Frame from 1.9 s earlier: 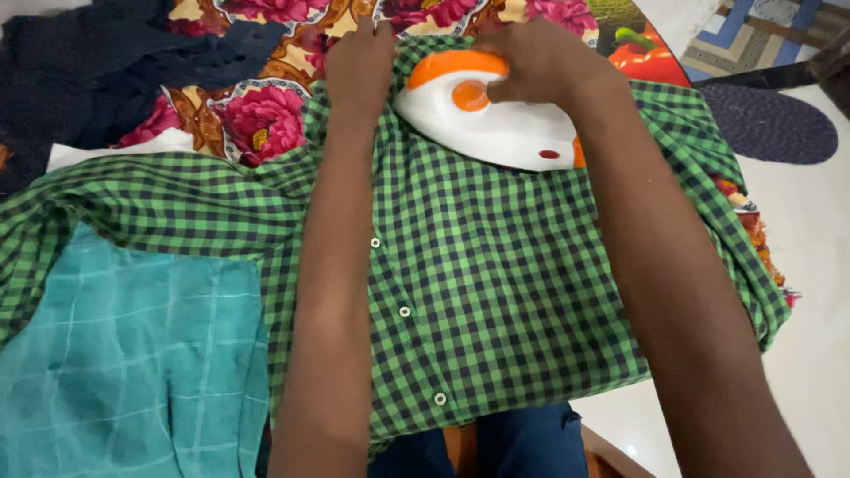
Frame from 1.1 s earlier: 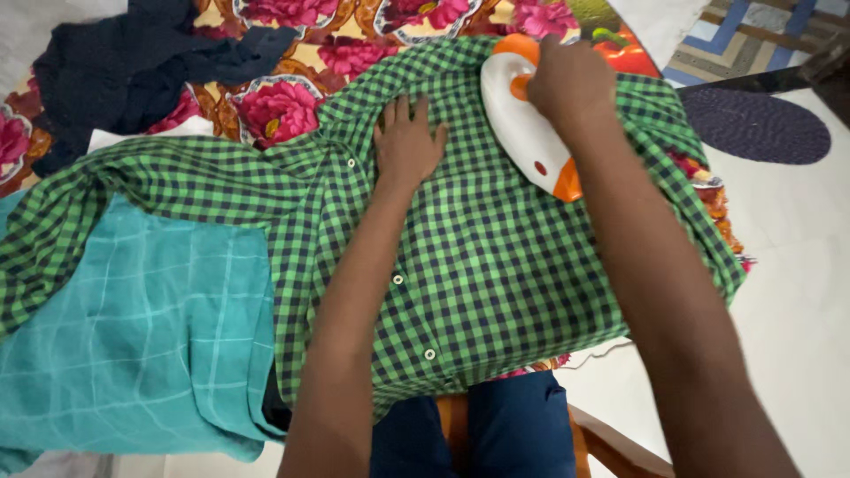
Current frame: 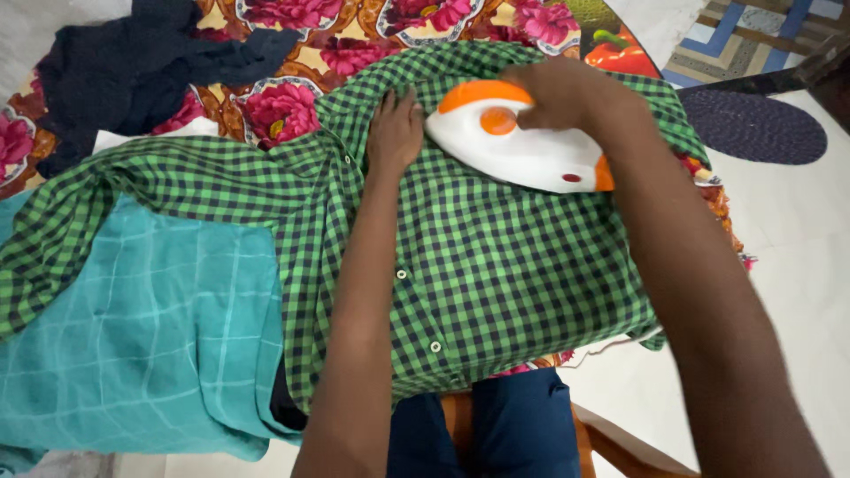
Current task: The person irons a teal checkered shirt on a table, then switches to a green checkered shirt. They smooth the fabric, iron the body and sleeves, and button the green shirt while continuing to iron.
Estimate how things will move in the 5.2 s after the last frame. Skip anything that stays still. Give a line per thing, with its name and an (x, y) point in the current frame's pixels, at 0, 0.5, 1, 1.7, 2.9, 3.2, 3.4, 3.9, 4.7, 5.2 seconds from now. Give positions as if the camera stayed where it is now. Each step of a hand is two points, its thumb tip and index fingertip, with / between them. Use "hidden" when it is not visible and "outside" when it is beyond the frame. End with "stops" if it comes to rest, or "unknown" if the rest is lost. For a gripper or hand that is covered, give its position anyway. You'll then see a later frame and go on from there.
white and orange iron: (521, 137) (571, 298) (534, 124) (545, 221) (464, 128) (481, 200) (513, 264) (584, 258) (523, 170) (509, 160)
green checkered shirt: (475, 232) (475, 232) (475, 232) (475, 232) (453, 236) (458, 266) (447, 212) (446, 217) (456, 243) (460, 244)
left hand: (421, 104)/(411, 83) (452, 129)/(413, 87) (421, 106)/(410, 84) (416, 103)/(408, 95) (344, 115)/(324, 114) (342, 113)/(324, 111) (349, 121)/(331, 118) (350, 118)/(331, 121) (348, 123)/(327, 124) (357, 70)/(352, 80)
right hand: (521, 124)/(497, 79) (599, 296)/(550, 269) (539, 99)/(540, 54) (551, 210)/(519, 166) (455, 112)/(446, 68) (481, 182)/(452, 153) (531, 253)/(490, 222) (608, 247)/(573, 196) (532, 155)/(499, 118) (510, 142)/(499, 105)

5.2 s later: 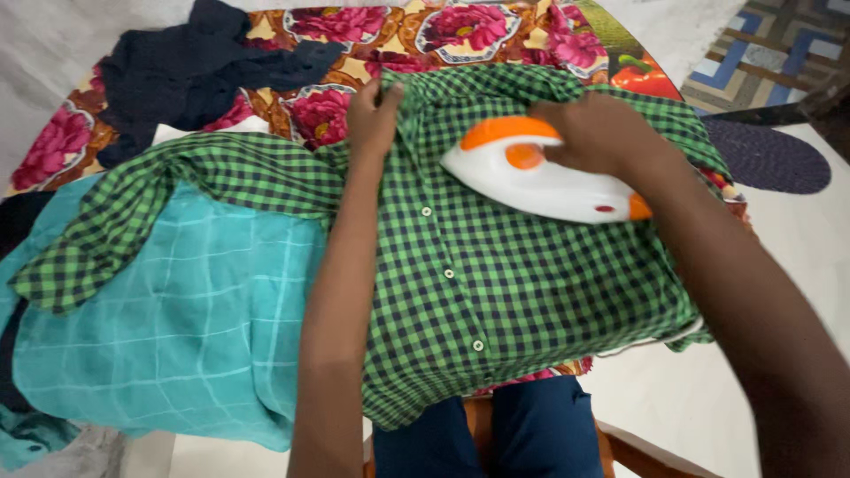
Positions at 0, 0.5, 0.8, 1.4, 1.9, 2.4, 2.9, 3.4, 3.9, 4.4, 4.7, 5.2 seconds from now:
white and orange iron: (545, 170) (486, 153) (496, 221) (551, 347) (676, 242) (568, 177) (692, 313) (623, 215) (614, 168) (624, 217) (726, 371) (782, 314)
green checkered shirt: (498, 246) (497, 238) (494, 275) (486, 229) (506, 235) stops
left hand: (401, 85)/(394, 94) (386, 143)/(381, 130) (398, 148)/(389, 120) (381, 140)/(385, 122) (363, 106)/(359, 92) (493, 143)/(491, 119) (493, 140)/(493, 118) (531, 119)/(528, 116) (521, 125)/(528, 95) (523, 124)/(523, 102) (523, 121)/(524, 98) (503, 134)/(505, 111)
right hand: (546, 152)/(536, 118) (483, 135)/(461, 104) (497, 207)/(471, 184) (573, 349)/(530, 333) (679, 218)/(704, 176) (553, 137)/(572, 115) (672, 277)/(683, 231) (614, 178)/(626, 147) (602, 131)/(625, 110) (613, 180)/(628, 149) (731, 334)/(746, 286) (805, 298)/(824, 244)

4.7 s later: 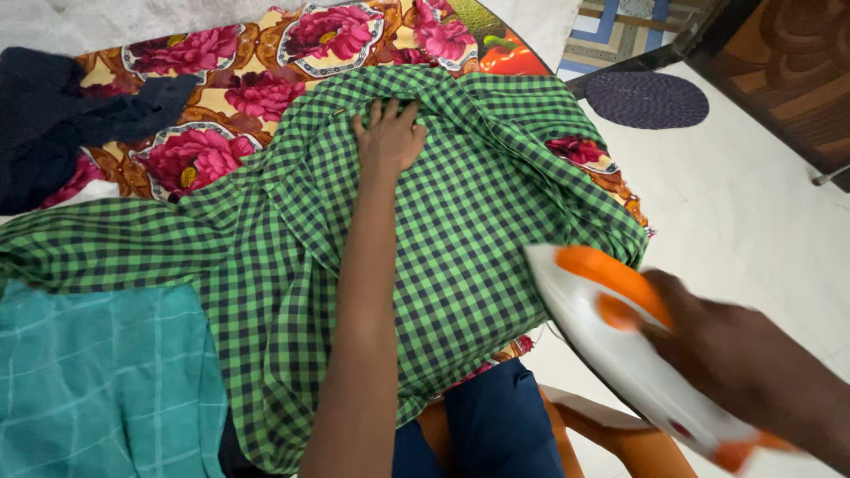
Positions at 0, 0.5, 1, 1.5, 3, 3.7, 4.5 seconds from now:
white and orange iron: (637, 352) (674, 283) (459, 165) (421, 150) (714, 308) (783, 219) (760, 183)
green checkered shirt: (425, 246) (425, 246) (379, 266) (387, 269) (397, 258) (393, 244) (395, 231)
left hand: (416, 125)/(413, 100) (397, 144)/(395, 119) (293, 171)/(259, 167) (296, 142)/(296, 125) (296, 163)/(289, 138) (554, 219)/(566, 201) (416, 307)/(414, 303)
right hand: (635, 317)/(642, 263) (689, 270)/(698, 212) (434, 153)/(444, 120) (394, 135)/(377, 103) (671, 343)/(657, 292) (772, 254)/(802, 223) (810, 216)/(830, 204)

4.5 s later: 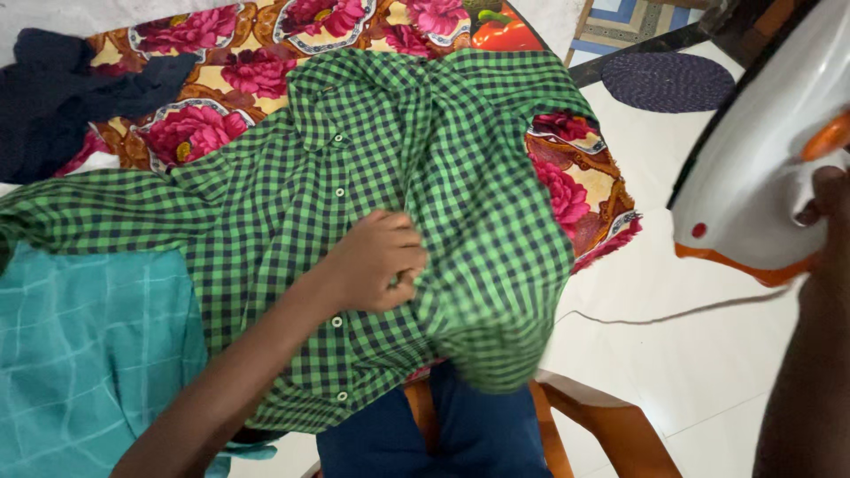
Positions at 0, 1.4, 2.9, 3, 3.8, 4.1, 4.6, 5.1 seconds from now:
white and orange iron: (770, 159) (590, 112) stops
green checkered shirt: (385, 199) (375, 231) (384, 224) (383, 226) (386, 224) stops
left hand: (407, 276)/(406, 272) (298, 108)/(269, 97) (351, 137)/(345, 136) (353, 139)/(347, 137) (343, 127)/(341, 129) (345, 130)/(342, 131) (328, 109)/(326, 111) (357, 170)/(350, 175)
right hand: (814, 190)/(835, 177) (654, 157)/(727, 129) (372, 142)/(390, 125) (376, 139)/(391, 129) (374, 147)/(383, 140) (383, 155)/(382, 142) stops

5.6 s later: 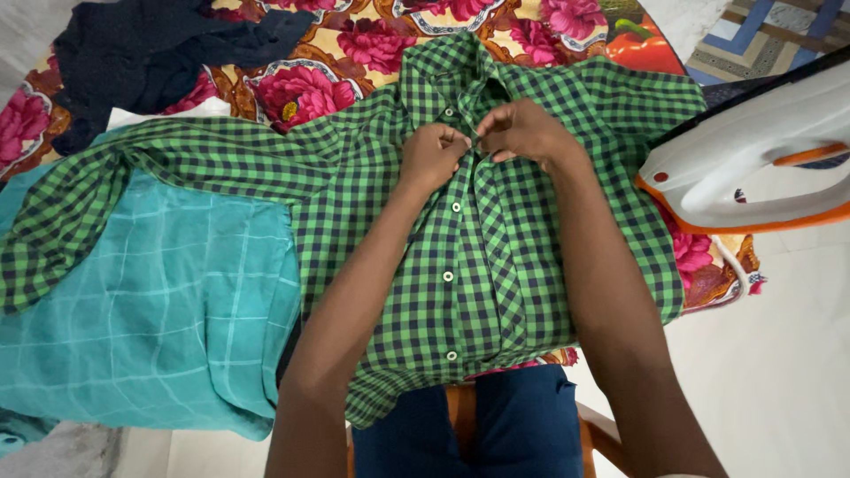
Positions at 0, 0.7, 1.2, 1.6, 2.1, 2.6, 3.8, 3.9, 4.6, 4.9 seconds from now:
green checkered shirt: (471, 219) (474, 220) (476, 218) (476, 220) (476, 218) (480, 223) (488, 233) stops
left hand: (468, 141)/(464, 145) (463, 140)/(468, 147) (466, 139)/(471, 147) (472, 145)/(459, 119) (462, 143)/(451, 132) (466, 194)/(451, 194) (482, 200)/(483, 200) (484, 199)/(483, 201) (486, 199)/(488, 199) (491, 207)/(481, 190)
right hand: (483, 145)/(479, 138) (485, 140)/(478, 134) (479, 144)/(473, 139) (483, 149)/(476, 142) (496, 175)/(500, 173) (497, 202)/(514, 192) (492, 216)/(500, 200) (499, 208)/(499, 198) (498, 210)/(497, 204) (495, 218)/(494, 203)

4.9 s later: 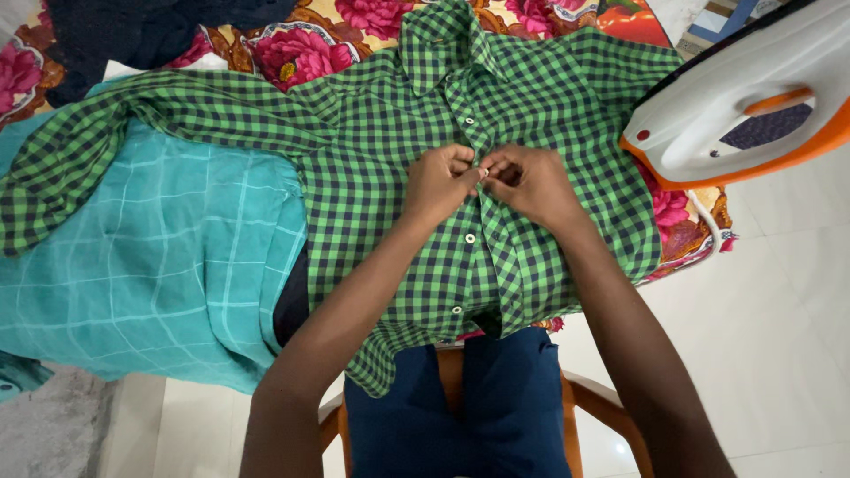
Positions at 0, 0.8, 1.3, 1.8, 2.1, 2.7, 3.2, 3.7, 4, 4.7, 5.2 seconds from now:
green checkered shirt: (478, 199) (470, 187) (471, 183) (470, 182) (473, 180) (471, 180) (467, 198) (470, 219) (476, 217) (470, 219) (468, 208)
left hand: (482, 171)/(473, 155) (466, 237)/(453, 239) (488, 219)/(485, 223) (485, 219)/(486, 220) (488, 222)/(480, 200) (485, 233)/(475, 206) (482, 290)/(473, 279) (471, 303)/(463, 301) (487, 302)/(484, 293) (493, 306)/(491, 297) (473, 312)/(461, 309)
right hand: (485, 181)/(485, 166) (486, 248)/(506, 231) (502, 232)/(503, 223) (504, 230)/(498, 218) (493, 231)/(491, 215) (501, 240)/(499, 228) (498, 286)/(506, 278) (482, 285)/(511, 276) (510, 287)/(519, 282) (503, 307)/(508, 297) (737, 219)/(783, 198)

